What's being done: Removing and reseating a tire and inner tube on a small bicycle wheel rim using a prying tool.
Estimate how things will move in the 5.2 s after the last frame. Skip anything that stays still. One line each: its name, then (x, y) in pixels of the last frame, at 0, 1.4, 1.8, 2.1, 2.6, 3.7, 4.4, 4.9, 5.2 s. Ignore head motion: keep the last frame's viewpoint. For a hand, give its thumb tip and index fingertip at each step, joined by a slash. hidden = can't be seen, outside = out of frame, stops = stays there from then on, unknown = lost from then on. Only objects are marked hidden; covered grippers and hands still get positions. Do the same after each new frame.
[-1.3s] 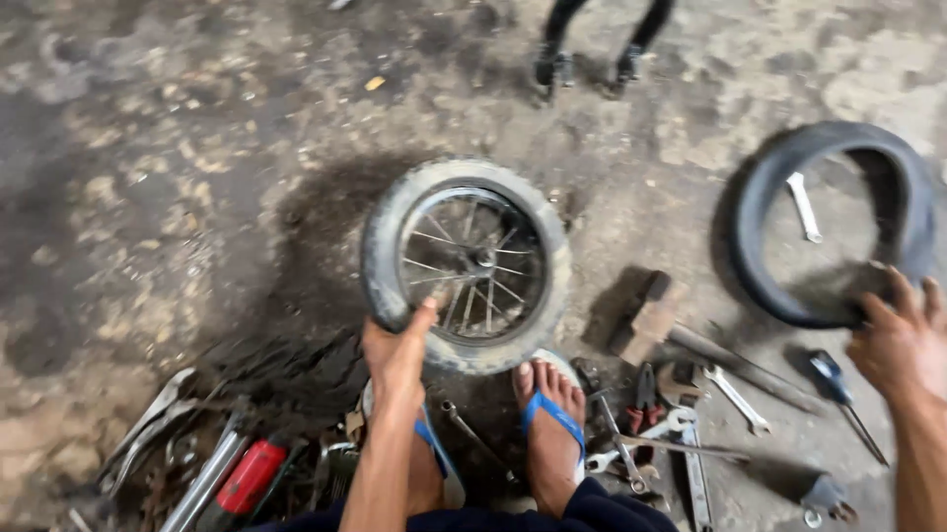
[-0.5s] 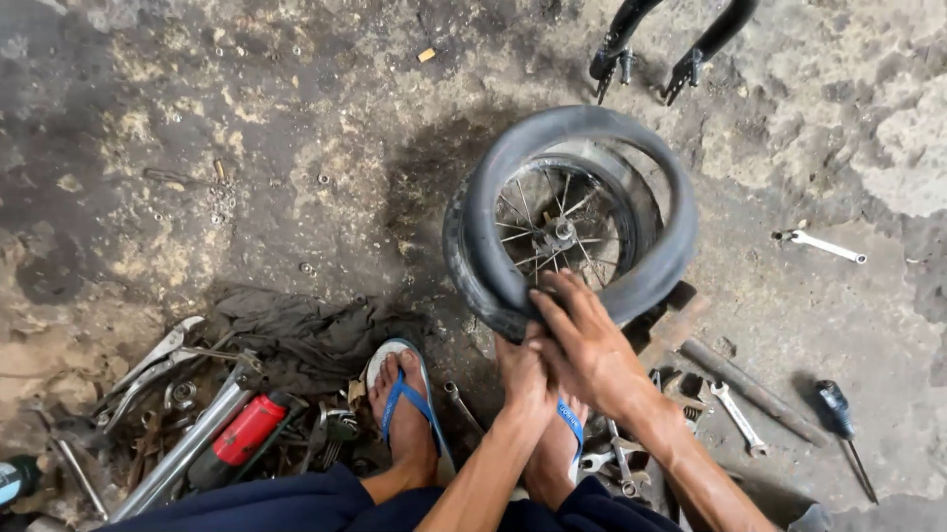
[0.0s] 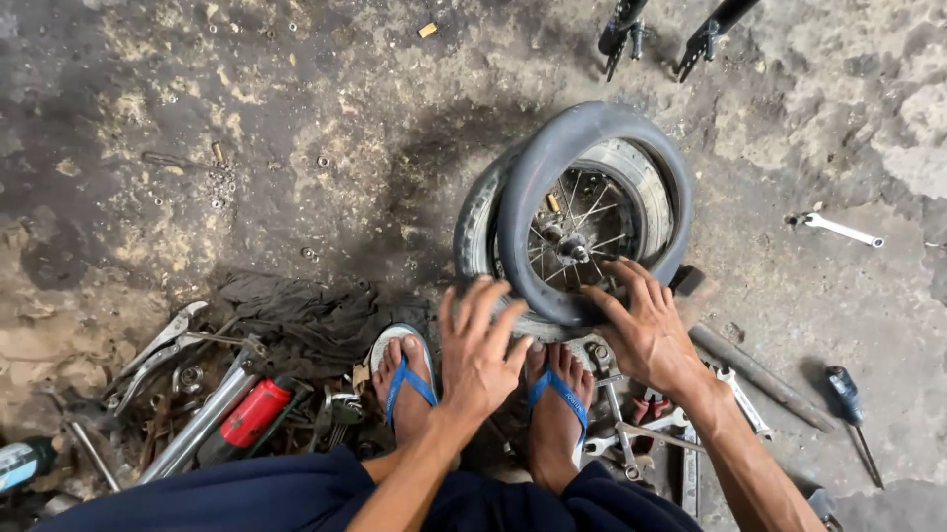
dark grey rubber inner tube: (595, 214) (582, 215) (587, 245) (583, 230) (563, 214) (555, 230) (563, 245) (567, 228) (566, 225)
left hand: (529, 332)/(515, 301) (534, 314)/(529, 315) (530, 316)/(524, 325) (531, 319)/(528, 326) (535, 324)/(532, 322) (525, 325)/(523, 325) (532, 312)/(530, 311) (539, 317)/(533, 319) (538, 318)/(532, 322)
right hand: (598, 322)/(586, 284) (549, 317)/(539, 312) (644, 260)/(708, 243) (668, 235)/(684, 215) (588, 333)/(584, 307) (588, 310)/(589, 318) (585, 295)/(595, 312) (594, 297)/(598, 305) (618, 303)/(609, 300)

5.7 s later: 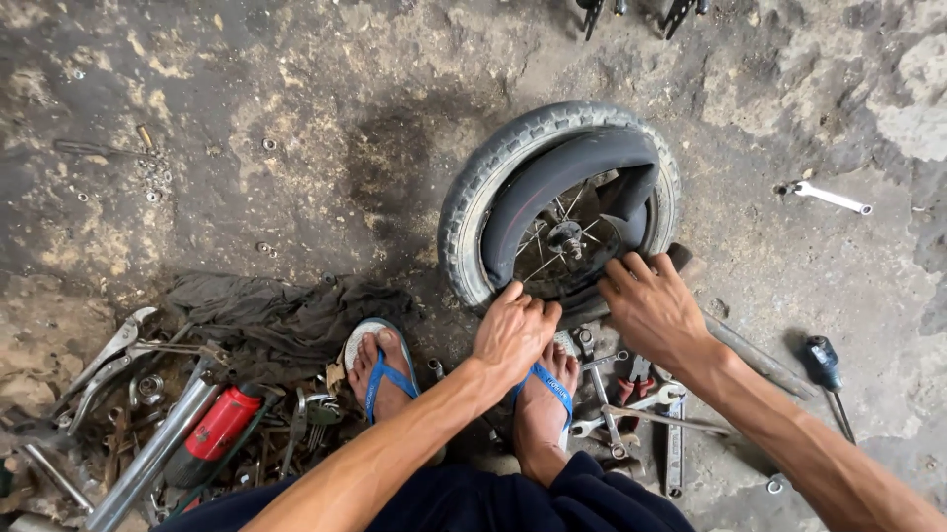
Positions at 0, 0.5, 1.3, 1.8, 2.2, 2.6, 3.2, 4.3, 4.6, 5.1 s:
small spoked bicycle wheel with worn tire: (559, 216) (555, 218) (554, 214) (552, 212) (540, 210) (538, 210) (539, 207) stops
dark grey rubber inner tube: (570, 204) (564, 203) (563, 200) (564, 197) (550, 193) stops
left hand: (542, 309)/(543, 314) (539, 319)/(544, 299) (537, 291)/(550, 287) (541, 294)/(551, 297) (538, 301)/(550, 284) (542, 298)/(553, 268) (543, 296)/(553, 272) (539, 294)/(547, 270) (533, 303)/(545, 266) (536, 299)/(551, 259)
right hand: (616, 300)/(610, 284) (583, 313)/(567, 307) (588, 326)/(570, 316) (584, 312)/(577, 312) (587, 299)/(568, 299) (583, 296)/(567, 299) (584, 292)/(562, 290) (587, 290)/(566, 280) (592, 290)/(570, 285) (585, 296)/(567, 287)

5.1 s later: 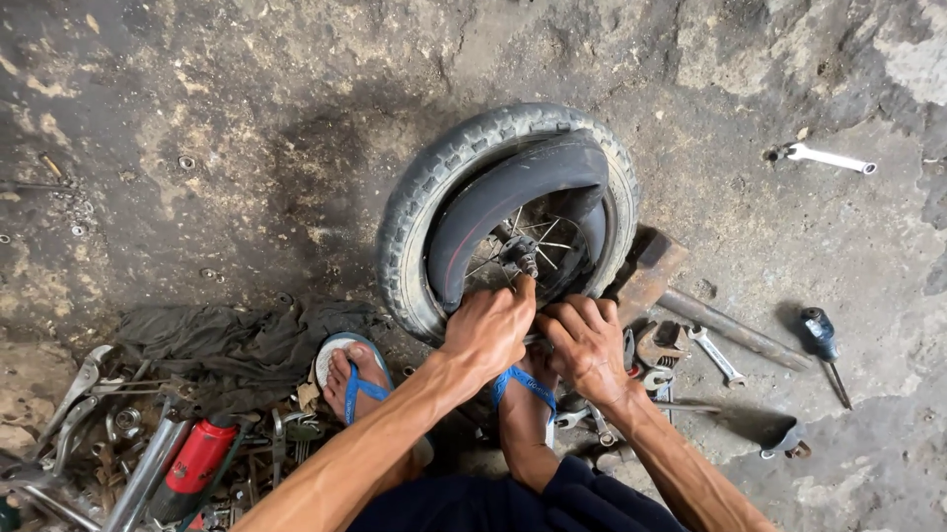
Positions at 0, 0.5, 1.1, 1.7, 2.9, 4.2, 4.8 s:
small spoked bicycle wheel with worn tire: (507, 229) (511, 224) (501, 217) (497, 211) (504, 243) (472, 262) (468, 246)
dark grey rubber inner tube: (518, 210) (521, 206) (511, 194) (507, 187) (497, 217) (523, 218) (536, 220)
left hand: (505, 336)/(520, 285) (508, 329)/(520, 294) (506, 327)/(511, 311) (505, 330)/(507, 322) (432, 324)/(438, 315) (388, 242)/(401, 229) (425, 326)/(436, 317)
right hand: (555, 336)/(538, 320) (554, 334)/(535, 320) (553, 333)/(537, 316) (566, 320)/(559, 314) (558, 358)/(545, 302) (494, 379)/(487, 354) (492, 381)/(478, 357)

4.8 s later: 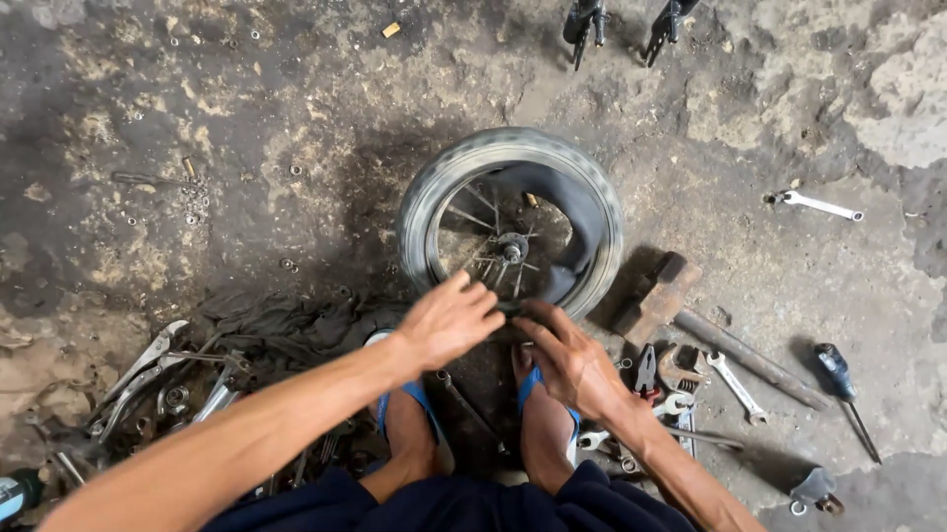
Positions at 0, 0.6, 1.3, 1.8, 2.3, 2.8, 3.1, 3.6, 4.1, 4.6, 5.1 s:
small spoked bicycle wheel with worn tire: (511, 236) (512, 234) (512, 232) (509, 238) (519, 236) (518, 233) (522, 233) (518, 232) (579, 179) (562, 175) (567, 179)
dark grey rubber inner tube: (565, 214) (590, 224) (574, 249) (570, 264) hidden hidden hidden hidden hidden hidden hidden
left hand: (471, 316)/(480, 310) (484, 331)/(507, 309) (446, 317)/(466, 300) (476, 351)/(519, 307) (480, 331)/(488, 326) (470, 332)/(493, 306) (495, 338)/(507, 322) (482, 350)/(507, 313) (504, 286)/(537, 256) (501, 280)/(523, 262) (493, 259)/(490, 256)
right hand: (529, 338)/(518, 315) (558, 334)/(545, 285) (547, 339)/(532, 313) (552, 334)/(532, 296) (552, 344)/(546, 322) (563, 331)/(552, 305) (568, 323)/(560, 310) (543, 335)/(537, 309) (548, 298)/(563, 276) (550, 280)/(556, 279) (568, 287)/(567, 266)

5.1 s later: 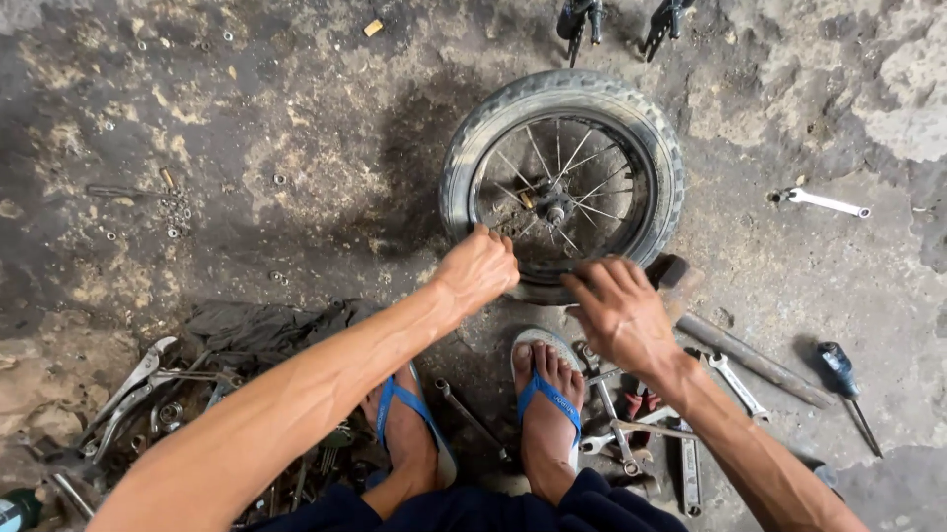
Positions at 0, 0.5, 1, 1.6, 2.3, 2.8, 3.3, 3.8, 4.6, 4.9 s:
small spoked bicycle wheel with worn tire: (562, 186) (562, 188) (562, 186) (560, 182) (569, 186) (567, 188) (569, 189) (576, 194) (584, 182) (581, 204)
left hand: (488, 266)/(485, 263) (486, 271)/(495, 254) (509, 295)/(528, 265) (479, 287)/(499, 264) (536, 250)/(496, 235) (524, 258)/(492, 238) (528, 255)/(492, 235) (557, 284)/(524, 264) (554, 267)/(523, 249) (553, 268)/(521, 258)
right hand: (565, 300)/(563, 278) (580, 289)/(578, 288) (563, 294)/(560, 286) (585, 300)/(580, 266) (567, 296)/(567, 271) (536, 302)/(551, 268) (558, 279)/(563, 261) (557, 273)/(559, 272) (595, 258)/(592, 253) (659, 287)/(666, 284)

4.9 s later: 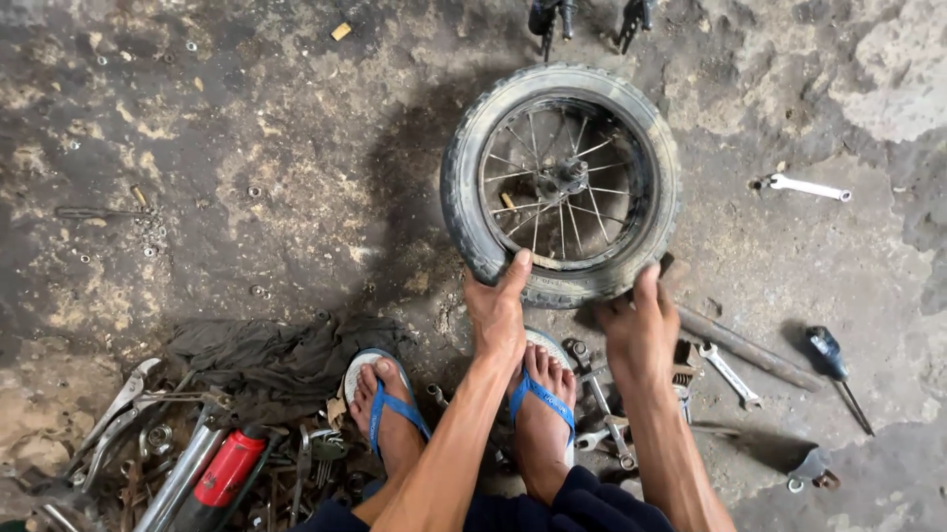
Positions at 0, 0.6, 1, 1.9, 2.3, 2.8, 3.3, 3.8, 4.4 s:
small spoked bicycle wheel with worn tire: (561, 185) (554, 209) (553, 222) (552, 251) (548, 260) (533, 294) (519, 292) (527, 303) (521, 267)
left hand: (537, 250)/(504, 242) (528, 277)/(500, 270) (504, 268)/(474, 269) (468, 219)/(455, 226) (458, 215)/(448, 237) (481, 215)/(471, 223) (489, 218)/(473, 213) (491, 235)/(478, 229) (511, 232)/(491, 204)
right hand: (641, 263)/(647, 261) (659, 231)/(642, 249) (667, 234)/(644, 252) (664, 238)/(643, 262) (662, 217)/(639, 251) (612, 231)/(612, 265) (593, 236)/(602, 253) (593, 231)/(598, 247) (566, 240)/(578, 199)

